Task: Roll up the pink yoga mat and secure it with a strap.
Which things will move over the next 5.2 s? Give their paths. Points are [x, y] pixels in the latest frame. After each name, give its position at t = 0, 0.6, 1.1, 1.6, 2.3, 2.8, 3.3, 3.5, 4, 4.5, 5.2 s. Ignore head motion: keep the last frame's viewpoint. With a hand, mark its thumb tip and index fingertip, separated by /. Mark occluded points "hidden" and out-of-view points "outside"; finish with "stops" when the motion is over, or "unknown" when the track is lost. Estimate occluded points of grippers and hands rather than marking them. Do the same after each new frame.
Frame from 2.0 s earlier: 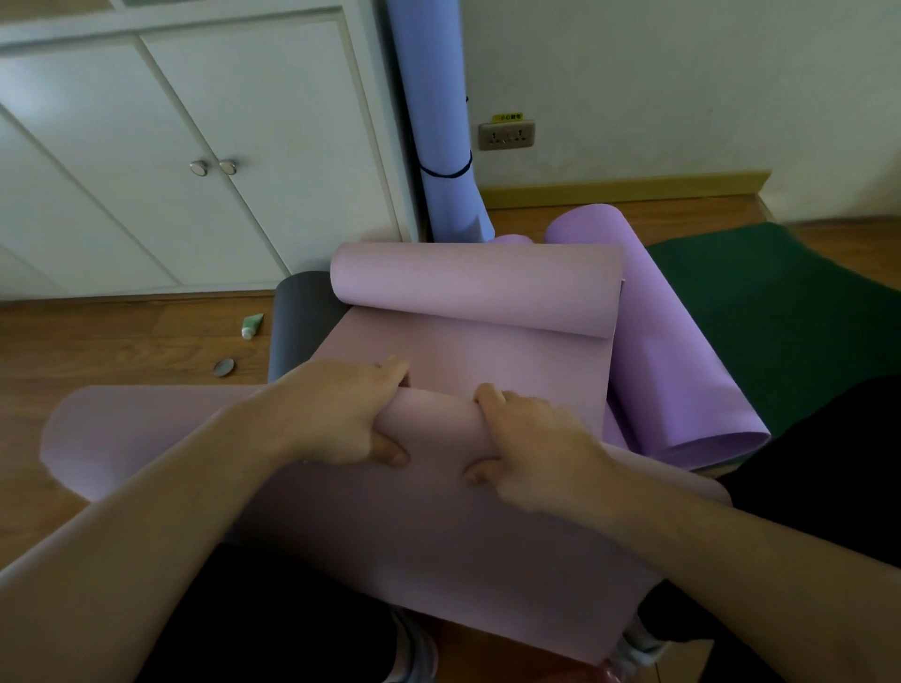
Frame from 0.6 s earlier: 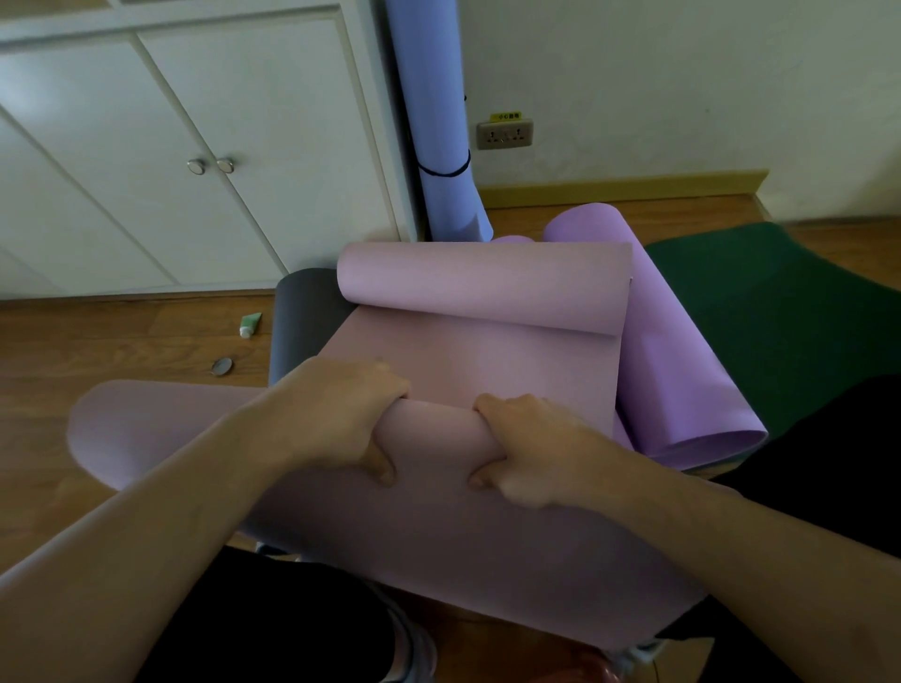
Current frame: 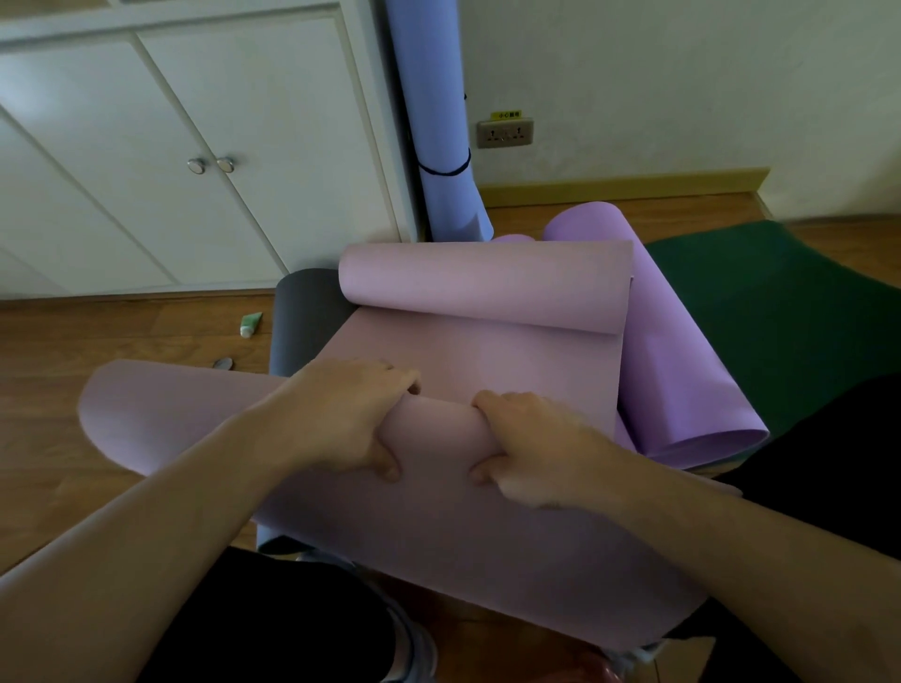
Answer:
pink yoga mat: [443, 423] [446, 418] [448, 416] [448, 415] [446, 415] [447, 412] [446, 407] [444, 406] [447, 405] [448, 402] [451, 395]
left hand: [402, 478]/[415, 399] [402, 473]/[419, 391] [406, 481]/[428, 388] [408, 470]/[421, 403] [397, 482]/[412, 404] [401, 481]/[416, 403] [400, 471]/[410, 400] [396, 470]/[398, 393] [400, 481]/[413, 400] [400, 476]/[414, 398] [400, 466]/[409, 390]
right hand: [471, 475]/[483, 430] [469, 476]/[485, 426] [470, 476]/[482, 436] [458, 483]/[477, 428] [466, 475]/[485, 434] [465, 474]/[485, 430] [466, 474]/[484, 411] [467, 474]/[478, 400] [474, 474]/[479, 415] [484, 467]/[481, 402] [484, 462]/[488, 392]

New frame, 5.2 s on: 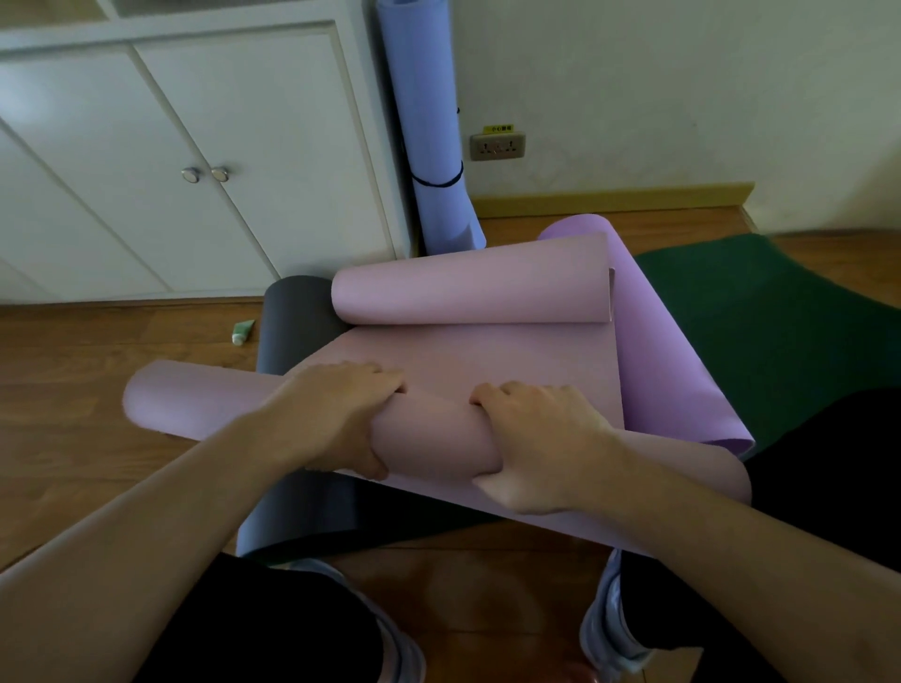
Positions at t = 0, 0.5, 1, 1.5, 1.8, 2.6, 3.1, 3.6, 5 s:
pink yoga mat: [439, 404] [443, 397] [449, 391] [498, 345] [499, 352] [494, 365] [492, 376] [492, 379] [491, 386]
left hand: [387, 475]/[398, 399] [397, 476]/[406, 389] [417, 459]/[413, 382] [475, 402]/[452, 341] [467, 429]/[451, 358] [470, 431]/[450, 363] [478, 439]/[450, 374] [482, 445]/[455, 373] [480, 450]/[462, 366]
right hand: [470, 471]/[475, 401] [483, 457]/[487, 396] [500, 444]/[494, 387] [596, 392]/[576, 317] [576, 407]/[563, 340] [540, 417]/[538, 342] [537, 427]/[532, 352] [542, 438]/[528, 356] [520, 435]/[515, 358]

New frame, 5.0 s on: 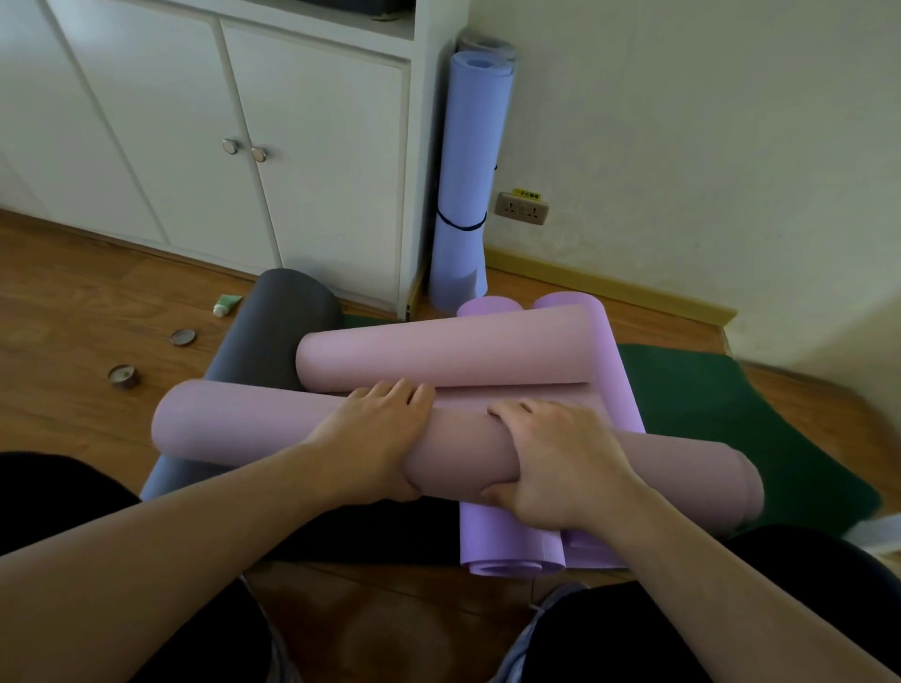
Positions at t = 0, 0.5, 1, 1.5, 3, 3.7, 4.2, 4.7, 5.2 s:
pink yoga mat: [458, 431] [456, 433] [453, 436] [451, 437] [448, 444] [450, 455] [452, 457] [449, 461] [446, 461]
left hand: [429, 490]/[435, 403] [425, 494]/[429, 408] [421, 501]/[429, 412] [424, 497]/[430, 412] [416, 495]/[425, 414] [423, 498]/[427, 412] [422, 500]/[428, 417] [418, 514]/[425, 423] [422, 507]/[426, 419]
right hand: [472, 486]/[487, 410] [479, 483]/[486, 410] [471, 487]/[476, 406] [478, 488]/[479, 421] [476, 486]/[469, 409] [472, 494]/[471, 412] [471, 492]/[469, 406] [476, 498]/[472, 424] [472, 501]/[464, 412]

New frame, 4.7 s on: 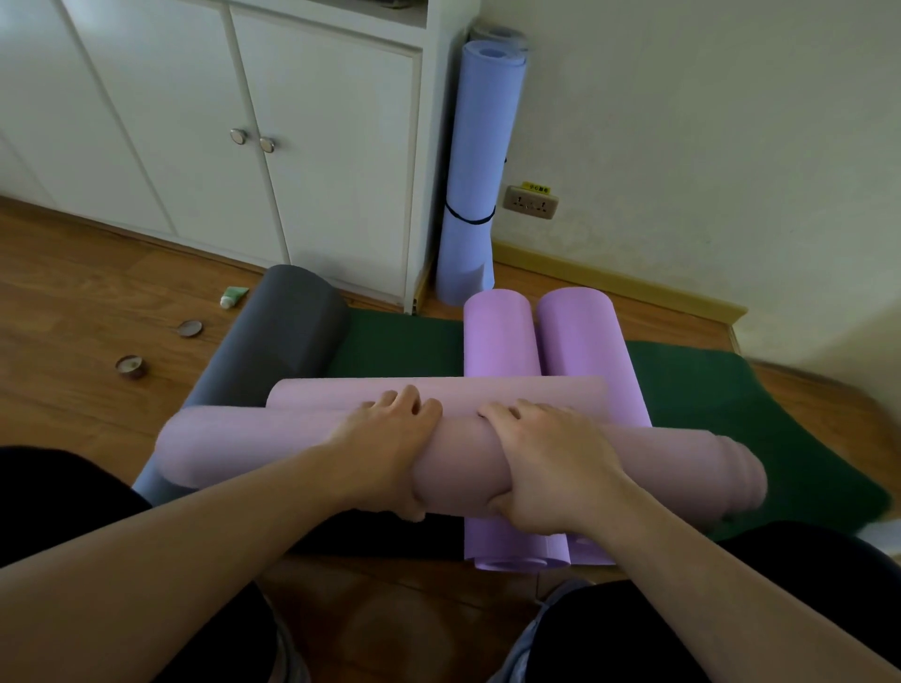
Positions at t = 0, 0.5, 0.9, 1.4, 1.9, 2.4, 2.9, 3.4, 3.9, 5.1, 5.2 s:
pink yoga mat: [459, 456] [456, 457] [451, 458] [451, 458] [450, 455] [451, 451] [449, 442] [444, 442] [446, 443] [432, 457] [435, 454]
left hand: [427, 509]/[435, 418] [431, 502]/[436, 414] [436, 497]/[438, 411] [439, 495]/[445, 407] [434, 485]/[442, 402] [431, 478]/[434, 403] [434, 466]/[438, 388] [429, 466]/[439, 385] [429, 465]/[444, 380] [435, 481]/[446, 391] [435, 487]/[447, 387]
right hand: [486, 494]/[483, 420] [482, 497]/[474, 407] [483, 494]/[475, 401] [487, 505]/[484, 412] [487, 495]/[482, 394] [495, 490]/[482, 388] [495, 477]/[489, 379] [496, 483]/[489, 384] [493, 487]/[488, 382] [495, 488]/[487, 389] [493, 480]/[485, 392]

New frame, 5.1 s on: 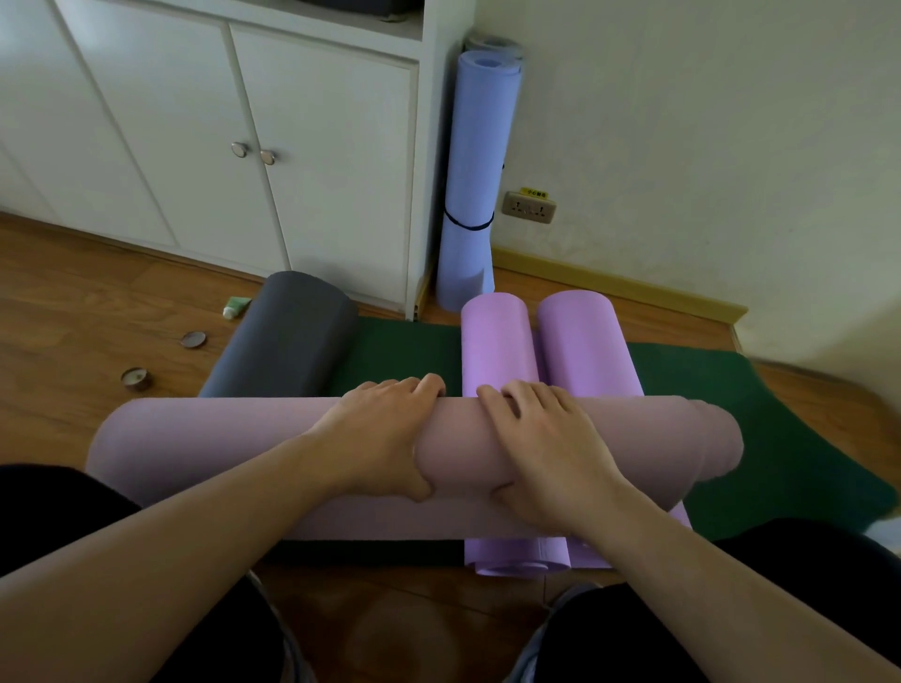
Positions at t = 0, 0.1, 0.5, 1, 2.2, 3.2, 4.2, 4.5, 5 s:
pink yoga mat: [436, 462] [439, 459] [433, 457] [429, 455] [431, 457] [424, 452] [426, 448] [418, 451] [412, 445]
left hand: [440, 487]/[448, 397] [440, 492]/[450, 392] [440, 482]/[449, 391] [442, 478]/[449, 387] [436, 483]/[449, 386] [434, 475]/[448, 377] [433, 485]/[452, 382] [435, 486]/[451, 383] [432, 480]/[445, 386]

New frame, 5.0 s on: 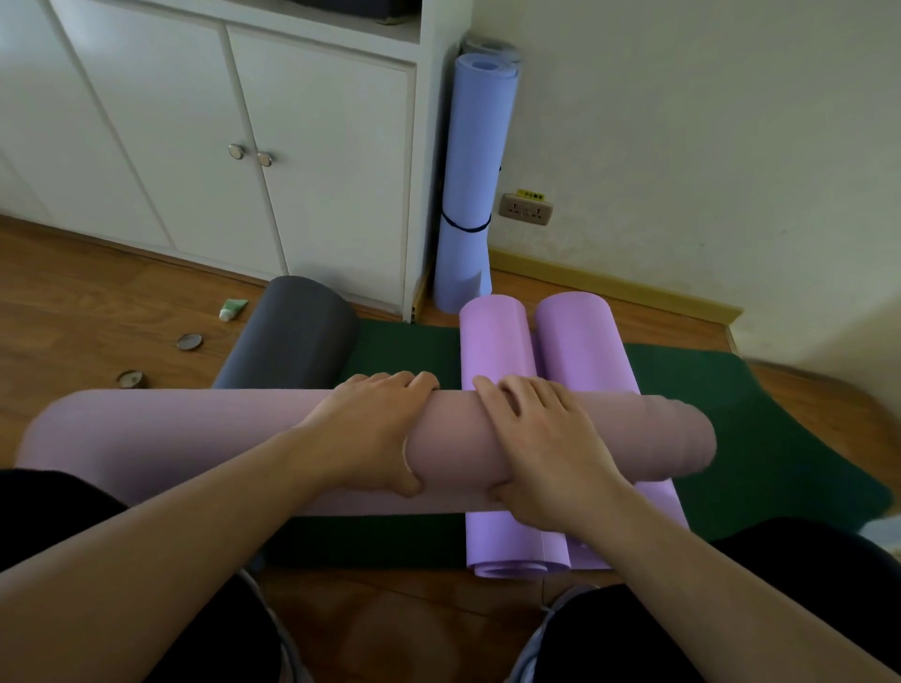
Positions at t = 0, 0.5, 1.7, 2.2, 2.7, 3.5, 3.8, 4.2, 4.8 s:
pink yoga mat: [411, 448] [404, 442] [397, 434] [402, 446] [398, 443] [393, 427] stops
left hand: [430, 483]/[443, 388] [430, 481]/[450, 383] [430, 484]/[454, 375] [435, 501]/[456, 390] [438, 491]/[455, 379] [434, 485]/[460, 373] [437, 481]/[441, 381] [435, 497]/[464, 385] [437, 502]/[461, 386]
right hand: [492, 493]/[482, 380] [479, 486]/[478, 375] [480, 488]/[475, 377] [479, 489]/[476, 384] [494, 487]/[477, 380] [477, 486]/[482, 384] [482, 502]/[474, 377] [468, 501]/[479, 388] [466, 502]/[474, 395]

